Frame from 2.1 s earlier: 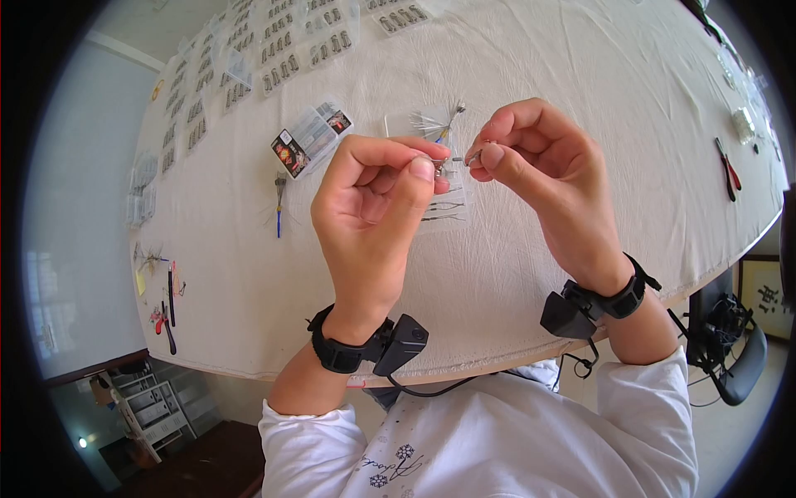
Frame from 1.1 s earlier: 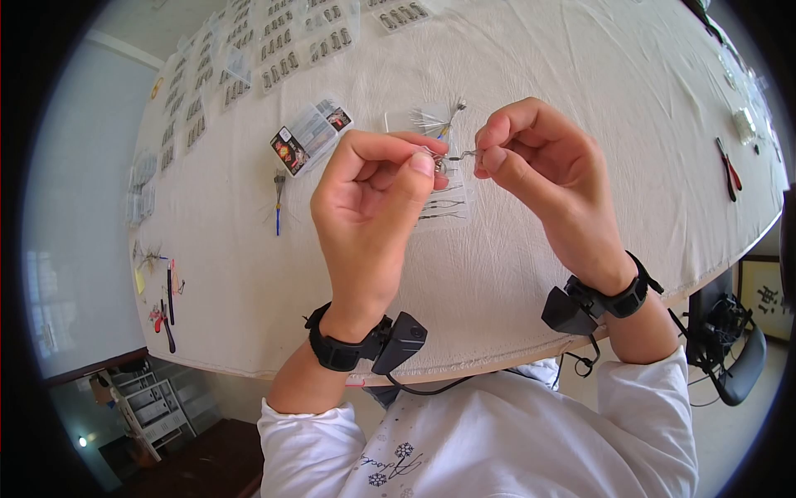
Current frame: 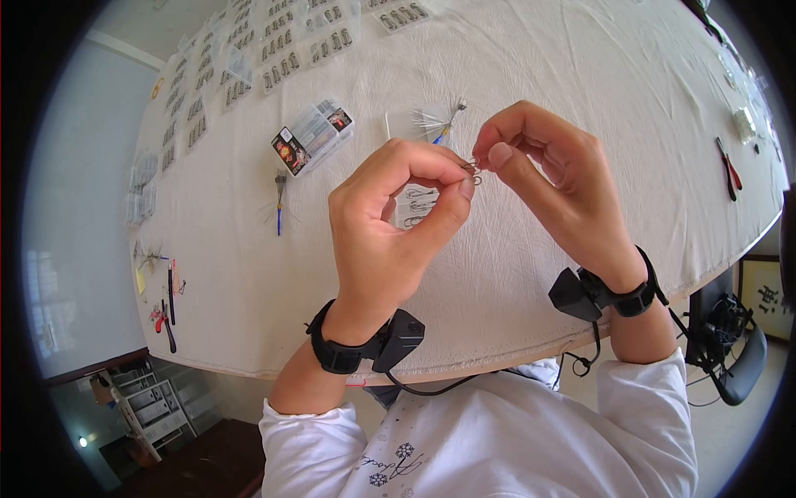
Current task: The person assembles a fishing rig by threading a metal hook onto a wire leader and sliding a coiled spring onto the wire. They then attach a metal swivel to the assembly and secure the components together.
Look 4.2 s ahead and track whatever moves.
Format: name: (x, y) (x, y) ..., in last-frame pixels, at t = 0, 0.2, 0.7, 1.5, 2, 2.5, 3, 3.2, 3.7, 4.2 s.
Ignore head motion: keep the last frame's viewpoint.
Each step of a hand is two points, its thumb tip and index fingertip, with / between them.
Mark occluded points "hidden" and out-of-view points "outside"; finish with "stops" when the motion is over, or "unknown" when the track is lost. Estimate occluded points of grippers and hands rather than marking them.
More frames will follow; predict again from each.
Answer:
metal fishing rig with hook, spring and swivel: (474, 172) (473, 172) (475, 173) (488, 197) (459, 162) (471, 169) stops
left hand: (459, 187)/(459, 180) (460, 188)/(459, 180) (458, 185)/(457, 181) (471, 193)/(465, 190) (434, 165)/(432, 163) (454, 174)/(446, 170) unknown
right hand: (493, 157)/(489, 152) (493, 160)/(486, 149) (491, 165)/(488, 158) (496, 169)/(495, 158) (502, 139)/(500, 131) (503, 154)/(507, 143) (507, 146)/(511, 140) (513, 149)/(517, 137) (492, 171)/(498, 158) (491, 174)/(498, 163)

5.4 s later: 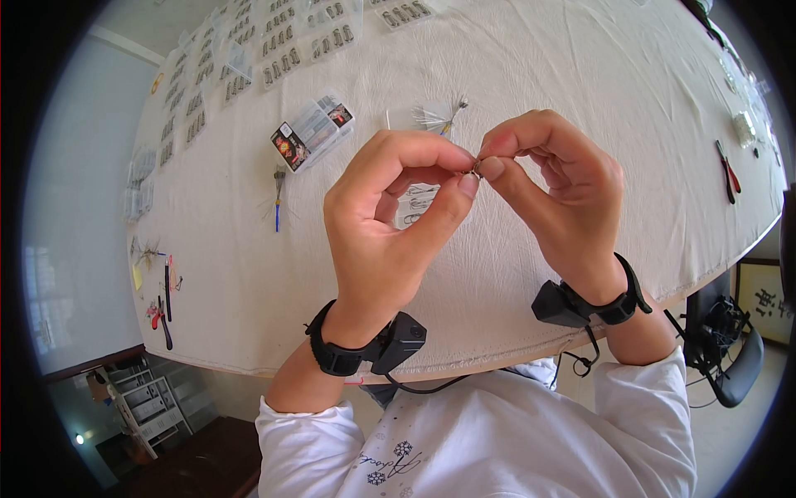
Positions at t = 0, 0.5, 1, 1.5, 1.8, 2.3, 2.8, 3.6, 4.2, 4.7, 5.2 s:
left hand: (467, 180)/(457, 159) (459, 174)/(455, 163) (462, 169)/(457, 158) (460, 169)/(453, 162) (472, 180)/(461, 172) (461, 177)/(455, 166) (479, 180)/(472, 157) (479, 185)/(473, 173) (472, 181)/(471, 172) (461, 174)/(454, 167) (456, 169)/(451, 161)
right hand: (486, 161)/(494, 155) (484, 168)/(492, 157) (489, 174)/(491, 160) (518, 138)/(498, 150) (503, 141)/(489, 146) (494, 171)/(492, 164) (503, 165)/(503, 158) (506, 161)/(510, 155) (516, 147)/(517, 145) (515, 151)/(522, 151) (518, 157)/(526, 152)

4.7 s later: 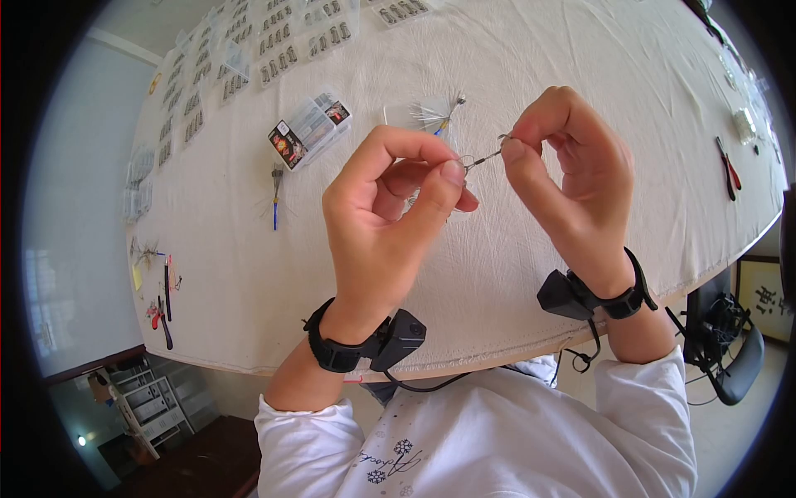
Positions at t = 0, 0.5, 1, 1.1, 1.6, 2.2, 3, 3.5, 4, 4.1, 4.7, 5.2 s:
metal fishing rig with hook, spring and swivel: (475, 163) (471, 163) (465, 164) (466, 168) (480, 178) (470, 177) (470, 169) (471, 165) (474, 168) (474, 165) (473, 162) (466, 168)
left hand: (457, 170)/(450, 163) (451, 166)/(447, 158) (449, 161)/(444, 155) (453, 164)/(445, 158) (463, 176)/(454, 161) (450, 163)/(446, 157) (457, 169)/(446, 164) (458, 171)/(450, 163) (457, 172)/(455, 159) (458, 171)/(454, 157) (459, 170)/(449, 140) (453, 163)/(441, 125)
right hand: (511, 147)/(519, 147) (515, 153)/(523, 148) (511, 150)/(518, 146) (507, 151)/(516, 144) (514, 135)/(504, 140) (511, 139)/(504, 143) (496, 170)/(499, 162) (497, 167)/(500, 156) (501, 169)/(505, 163) stops

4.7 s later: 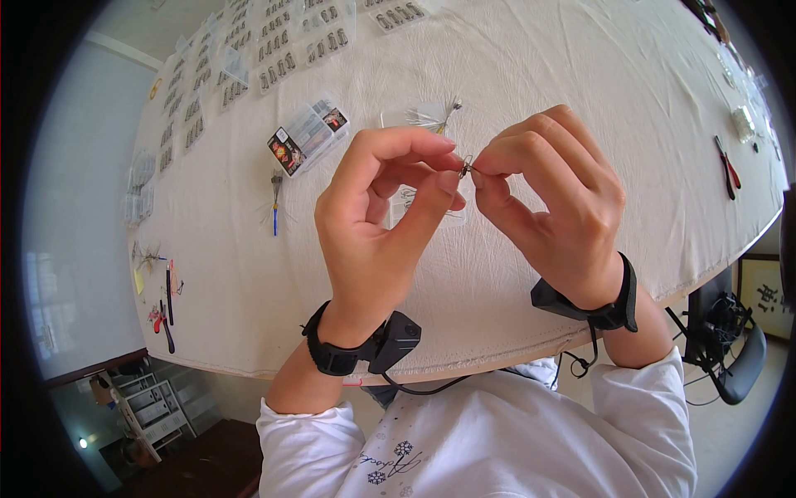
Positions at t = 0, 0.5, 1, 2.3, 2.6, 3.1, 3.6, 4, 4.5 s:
metal fishing rig with hook, spring and swivel: (465, 168) (458, 173) (470, 162) (469, 176) (469, 175) (470, 175) (468, 173) (478, 180) (481, 176)
left hand: (452, 176)/(441, 147) (444, 169)/(432, 132) (451, 173)/(446, 144) (451, 174)/(442, 129) (448, 172)/(441, 128) (449, 170)/(449, 132) (444, 169)/(443, 130) (456, 178)/(458, 135) (465, 191)/(453, 135)
right hand: (495, 169)/(498, 168) (496, 170)/(496, 167) (504, 159)/(504, 158) (504, 157)/(505, 154) (506, 155)/(506, 153) (506, 157)/(508, 153) (509, 151)/(511, 146) (502, 152)/(507, 148) (498, 152)/(506, 145)

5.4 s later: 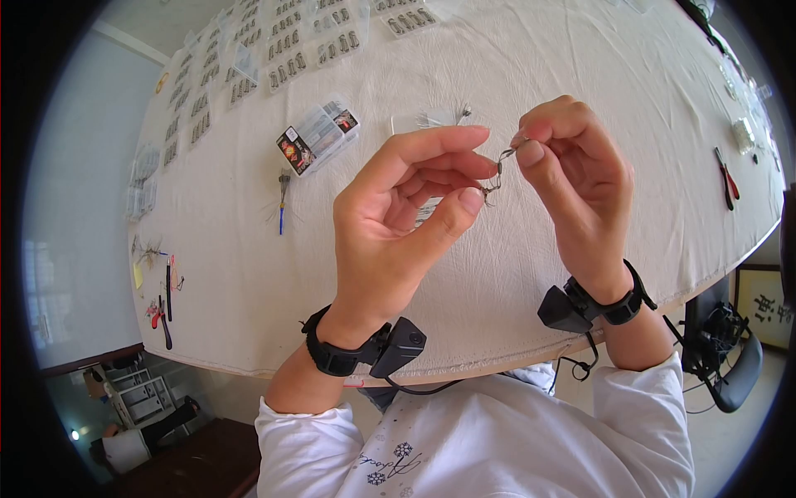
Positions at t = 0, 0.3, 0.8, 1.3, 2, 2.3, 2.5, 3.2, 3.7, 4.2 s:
metal fishing rig with hook, spring and swivel: (498, 176) (498, 175) (488, 179) (492, 180) (491, 183) (476, 184) (477, 183) (482, 195) (475, 188) (477, 190)
left hand: (482, 196)/(470, 130) (480, 197)/(471, 136) (469, 188)/(474, 143) (483, 200)/(475, 146) (471, 189)/(467, 144) (464, 177)/(452, 133) (461, 176)/(452, 135) (462, 184)/(456, 141) (461, 180)/(451, 136) (465, 183)/(449, 137)
right hand: (518, 151)/(521, 140) (514, 152)/(518, 141) (509, 156)/(514, 151) (509, 156)/(519, 153) (523, 163)/(525, 153) (521, 166)/(519, 164) (521, 165)/(526, 162) (512, 183)/(519, 169) (497, 187)/(500, 181) (496, 192)/(500, 180)

